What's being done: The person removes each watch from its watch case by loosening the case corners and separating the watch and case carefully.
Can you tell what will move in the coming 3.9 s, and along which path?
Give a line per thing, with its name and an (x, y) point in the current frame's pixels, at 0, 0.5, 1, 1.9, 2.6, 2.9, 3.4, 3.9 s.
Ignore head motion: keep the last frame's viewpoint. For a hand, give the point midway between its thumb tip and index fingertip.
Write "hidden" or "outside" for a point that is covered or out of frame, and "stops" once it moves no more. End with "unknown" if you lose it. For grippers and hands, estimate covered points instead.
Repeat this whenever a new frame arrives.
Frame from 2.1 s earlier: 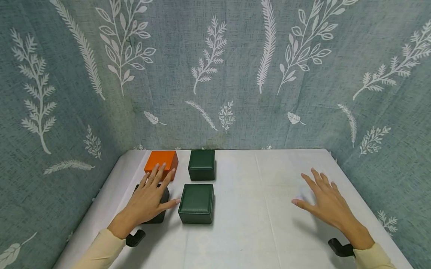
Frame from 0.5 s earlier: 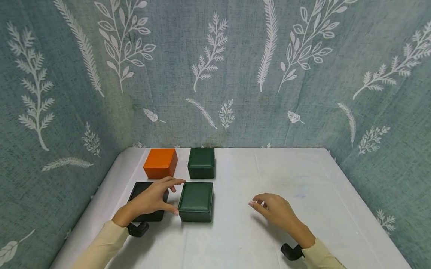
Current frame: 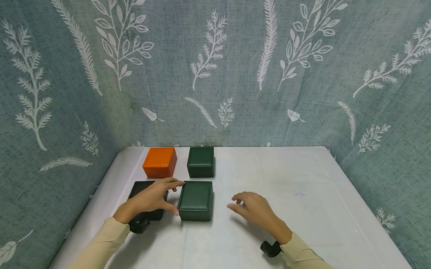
green watch case: (196, 200) (196, 200) (196, 200) (196, 201) (217, 199) (228, 198) (242, 200) (251, 205)
left hand: (177, 196) (177, 195) (177, 194) (179, 194) (198, 193) (209, 192) (225, 196) (234, 201)
right hand: (225, 203) (209, 212) (203, 214) (204, 213) (222, 210) (232, 209) (248, 212) (256, 219)

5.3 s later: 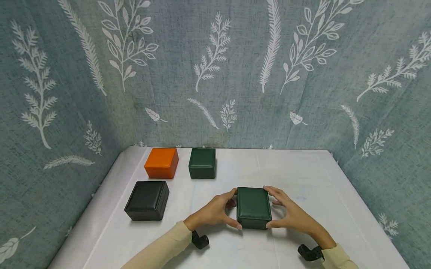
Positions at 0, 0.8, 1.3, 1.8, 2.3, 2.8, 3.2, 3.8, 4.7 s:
right hand: (259, 204) (257, 204) (257, 202) (257, 199) (258, 195) (257, 189) (259, 184) (263, 182) (265, 188)

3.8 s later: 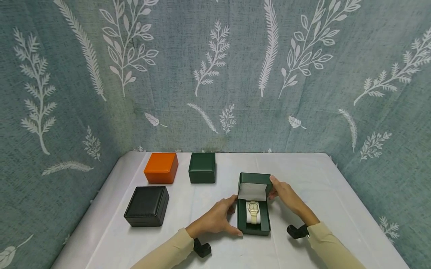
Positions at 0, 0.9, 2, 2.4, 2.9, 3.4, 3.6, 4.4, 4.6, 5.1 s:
left hand: (235, 211) (234, 212) (234, 212) (234, 212) (236, 212) (242, 211) stops
right hand: (263, 186) (265, 192) (258, 214) stops

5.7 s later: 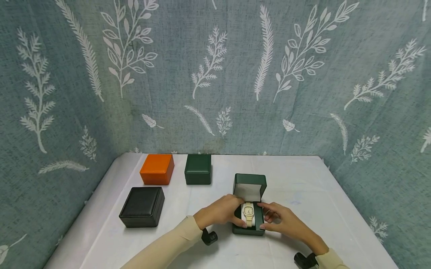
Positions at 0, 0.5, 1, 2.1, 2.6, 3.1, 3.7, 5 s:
gold wristwatch: (249, 214) (250, 213) (249, 210) (250, 209) (251, 210) (253, 209) (252, 207) (257, 207)
left hand: (239, 217) (242, 213) (242, 210) stops
right hand: (253, 213) (253, 213) (253, 213) (251, 207) (249, 208) stops

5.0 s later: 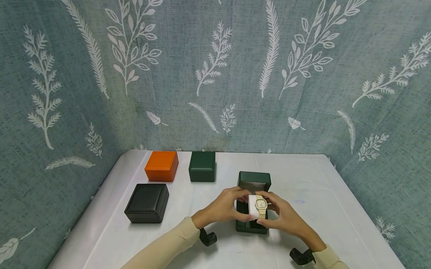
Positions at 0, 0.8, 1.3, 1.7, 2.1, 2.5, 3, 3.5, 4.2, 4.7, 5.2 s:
gold wristwatch: (261, 205) (263, 207) (263, 208) (268, 207) (277, 207) (290, 208) (305, 210) (306, 211) (307, 208) (303, 214) (305, 214)
right hand: (251, 204) (254, 206) (256, 206) (258, 205) (268, 205) (280, 206) (295, 209) (300, 211) (302, 209) (300, 211) (302, 208)

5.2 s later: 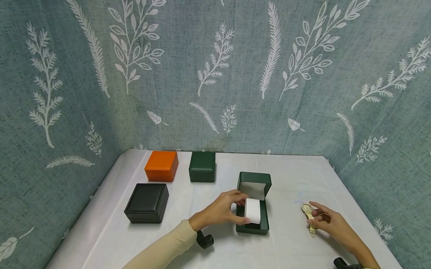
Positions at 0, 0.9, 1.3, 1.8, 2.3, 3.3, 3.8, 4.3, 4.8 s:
right hand: (302, 209) (305, 200) (296, 199) (281, 202) (268, 207) (257, 211) stops

